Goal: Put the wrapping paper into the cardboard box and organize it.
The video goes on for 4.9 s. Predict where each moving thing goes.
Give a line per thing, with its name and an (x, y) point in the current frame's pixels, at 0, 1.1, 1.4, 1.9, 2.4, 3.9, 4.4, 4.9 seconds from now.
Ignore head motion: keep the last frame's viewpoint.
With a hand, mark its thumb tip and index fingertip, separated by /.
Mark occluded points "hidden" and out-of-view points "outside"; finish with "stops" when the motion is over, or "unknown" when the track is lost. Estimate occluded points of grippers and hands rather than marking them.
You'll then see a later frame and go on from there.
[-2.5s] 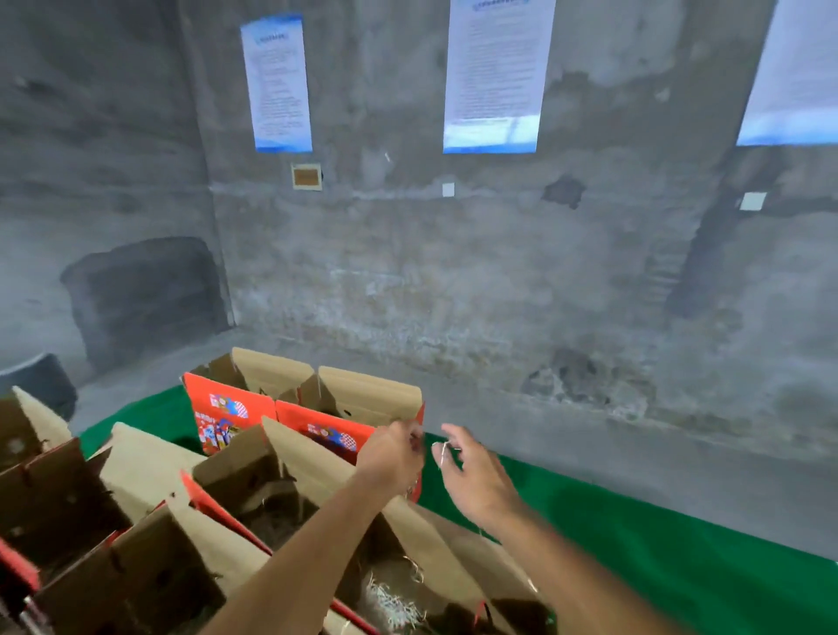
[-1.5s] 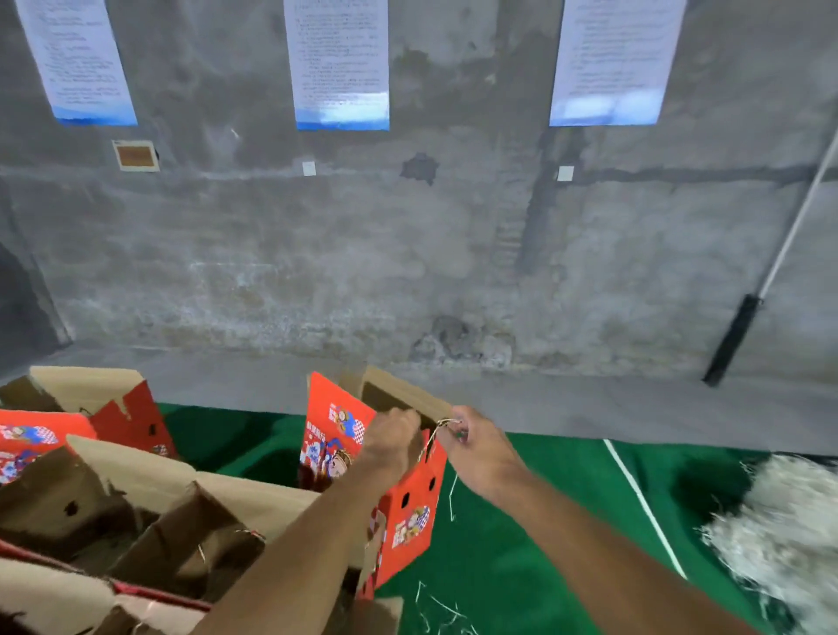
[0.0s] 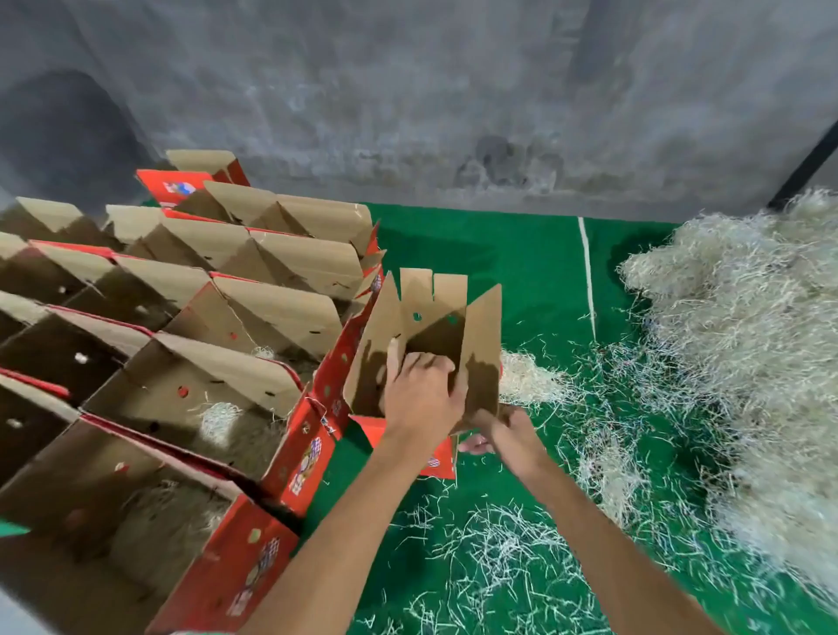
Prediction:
red cardboard fruit box: (426, 369) (406, 342) (473, 372) (512, 397) (510, 418) stops
bunch of shredded wrapping paper: (528, 380) (528, 380) (610, 451) (647, 503) (684, 485) (719, 293) (606, 279) (519, 268)
left hand: (463, 374)/(453, 378) (469, 338)/(469, 339) (529, 392)/(533, 391) (550, 435)/(555, 439) (712, 430)/(718, 436) (639, 273)/(651, 301) unknown
right hand: (467, 415)/(462, 423) (515, 414)/(515, 391) (583, 483)/(600, 465) (597, 519)/(652, 473) (684, 509)/(696, 467) (704, 306)/(685, 295) unknown

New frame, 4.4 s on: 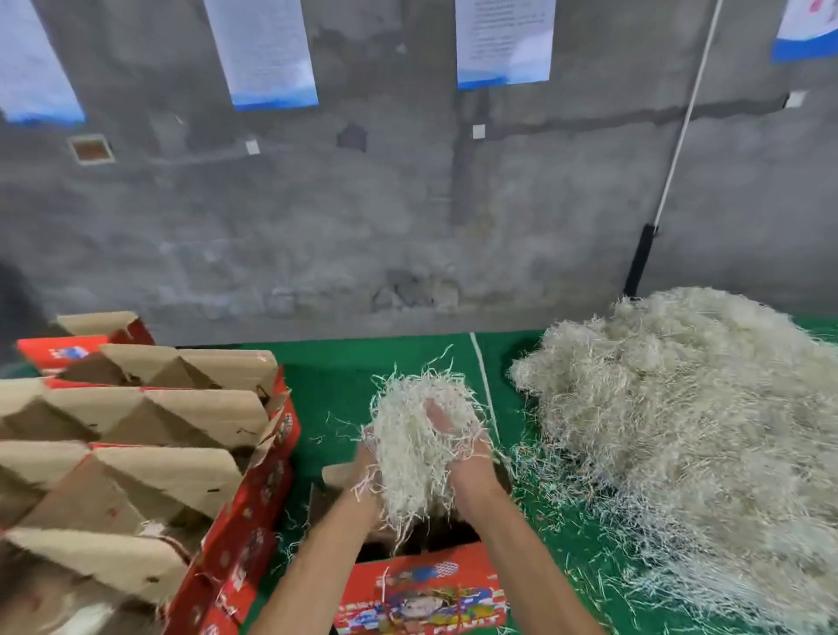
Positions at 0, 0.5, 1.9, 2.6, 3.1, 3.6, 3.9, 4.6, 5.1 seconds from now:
bunch of shredded wrapping paper: (445, 405) (392, 406) (392, 444) (383, 447) (391, 449) (378, 443) (375, 451) (382, 422) (397, 427)

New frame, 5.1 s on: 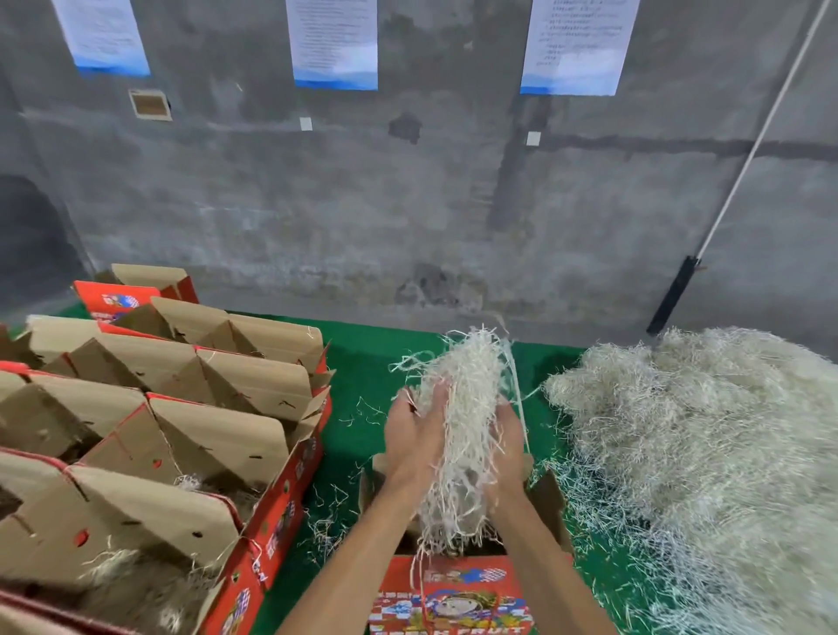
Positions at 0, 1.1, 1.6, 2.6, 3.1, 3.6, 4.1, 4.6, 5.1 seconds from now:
bunch of shredded wrapping paper: (463, 426) (459, 479) (445, 542) (450, 480) (466, 515) (467, 505) (474, 520) (463, 527) (464, 541)
left hand: (441, 383)/(431, 393) (460, 455)/(421, 475) (415, 573)/(401, 547) (428, 495)/(409, 479) (418, 502)/(427, 500) (445, 500)/(444, 517) (403, 497)/(414, 498) (420, 483)/(393, 475) (435, 549)/(451, 545)
right hand: (476, 413)/(482, 402) (486, 497)/(480, 498) (456, 564)/(459, 600) (459, 521)/(461, 512) (504, 521)/(501, 521) (495, 513)/(495, 500) (530, 502)/(527, 508) (503, 511)/(515, 498) (492, 573)/(480, 565)

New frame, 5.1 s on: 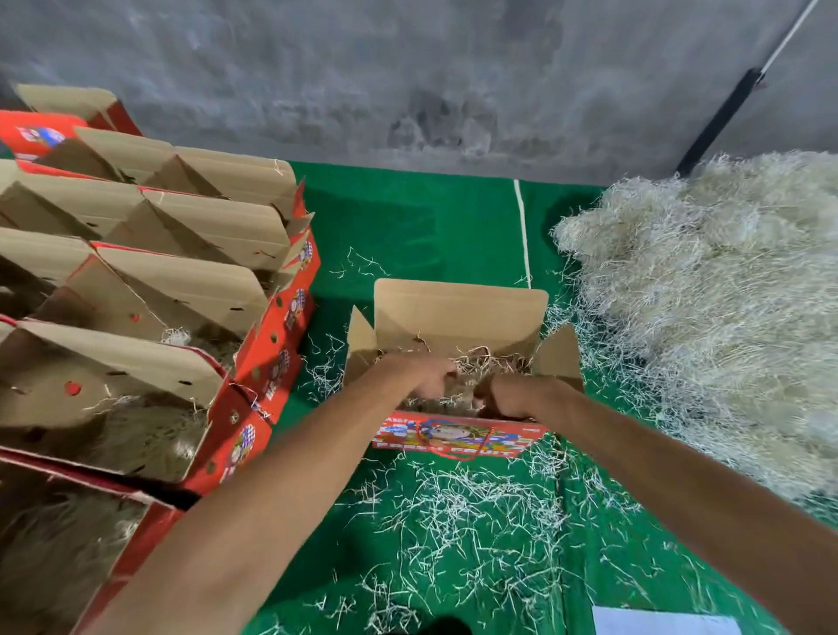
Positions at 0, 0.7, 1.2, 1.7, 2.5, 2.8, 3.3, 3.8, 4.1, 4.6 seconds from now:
bunch of shredded wrapping paper: (458, 382) (456, 409) (447, 404) (444, 405) (445, 386) (441, 412) (450, 421) stops
left hand: (429, 390)/(444, 386) (419, 410)/(443, 402) (406, 420)/(425, 406) (397, 416)/(414, 414) (416, 398)/(420, 394) (391, 429)/(409, 392) (401, 427)/(413, 385) (444, 431)/(438, 429) (438, 437)/(439, 440) (410, 396)/(409, 393)
right hand: (485, 409)/(473, 402) (485, 439)/(476, 409) (483, 405)/(479, 404) (467, 423)/(461, 418) (460, 399)/(462, 399) (467, 441)/(445, 399) (499, 416)/(488, 417) (505, 436)/(491, 414) (494, 429)/(465, 427) (512, 437)/(504, 431)

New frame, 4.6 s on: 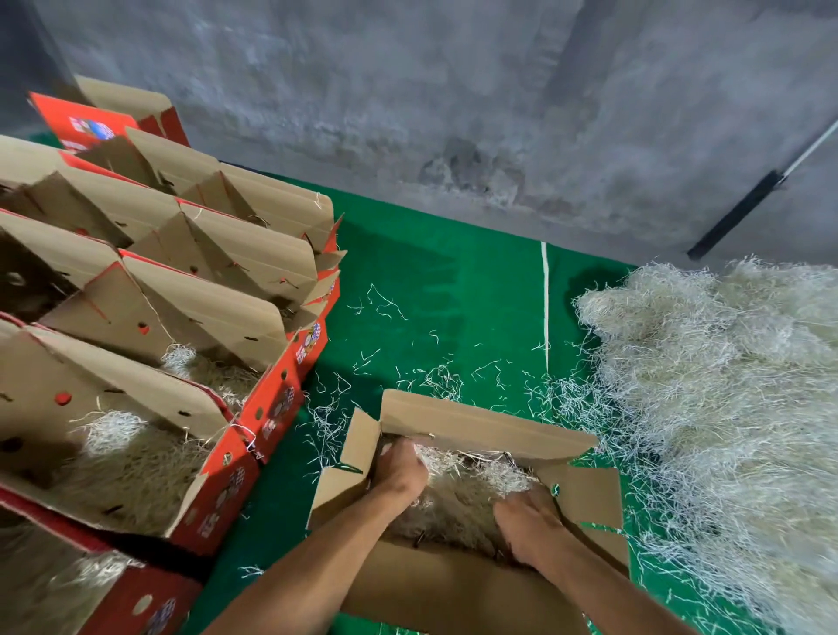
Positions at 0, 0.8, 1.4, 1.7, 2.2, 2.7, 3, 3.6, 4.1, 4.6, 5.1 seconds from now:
left hand: (416, 462)/(415, 458) (402, 511)/(411, 513) (400, 487)/(414, 464) (423, 476)/(423, 471) (408, 490)/(416, 467) (436, 523)/(420, 519) (419, 499)/(415, 481) (424, 478)/(415, 463) (418, 498)/(407, 476) stops
right hand: (519, 528)/(509, 517) (503, 550)/(491, 487) (495, 522)/(490, 469) (475, 485)/(476, 499) (494, 509)/(485, 506) (483, 547)/(482, 541) (503, 494)/(491, 469) (468, 468)/(489, 474) (481, 466)/(472, 483) (490, 449)/(506, 472) (482, 478)/(501, 499)

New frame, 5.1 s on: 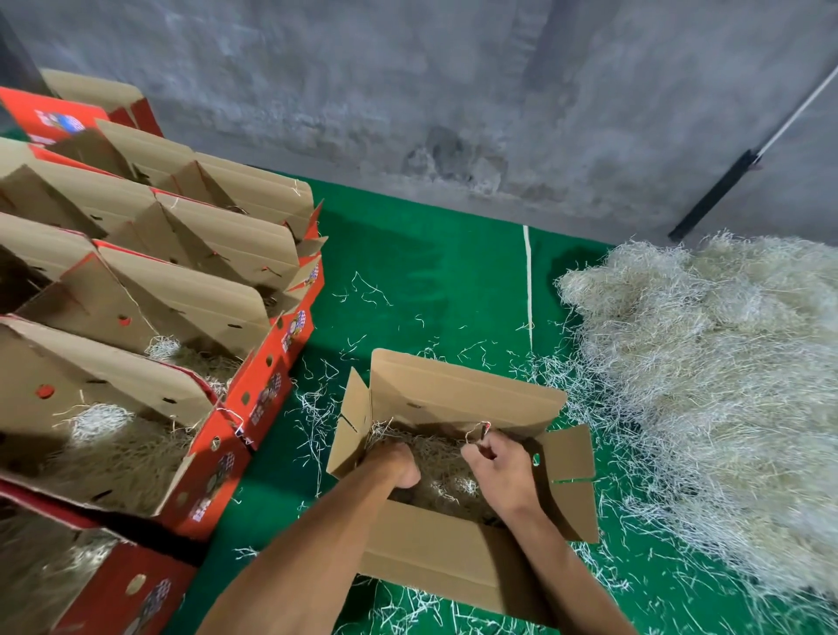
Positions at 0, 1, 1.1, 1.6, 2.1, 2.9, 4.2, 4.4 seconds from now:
left hand: (403, 471)/(392, 456) (393, 469)/(391, 456) (393, 469)/(391, 456) (405, 477)/(411, 474) (409, 503)/(401, 497) (406, 463)/(401, 454) (418, 488)/(404, 479) (408, 504)/(395, 487)
right hand: (467, 450)/(485, 468) (453, 501)/(458, 504) (475, 493)/(471, 499) (492, 488)/(478, 477) (448, 519)/(449, 508) (479, 474)/(483, 471) (460, 493)/(474, 492) (465, 497)/(473, 495)

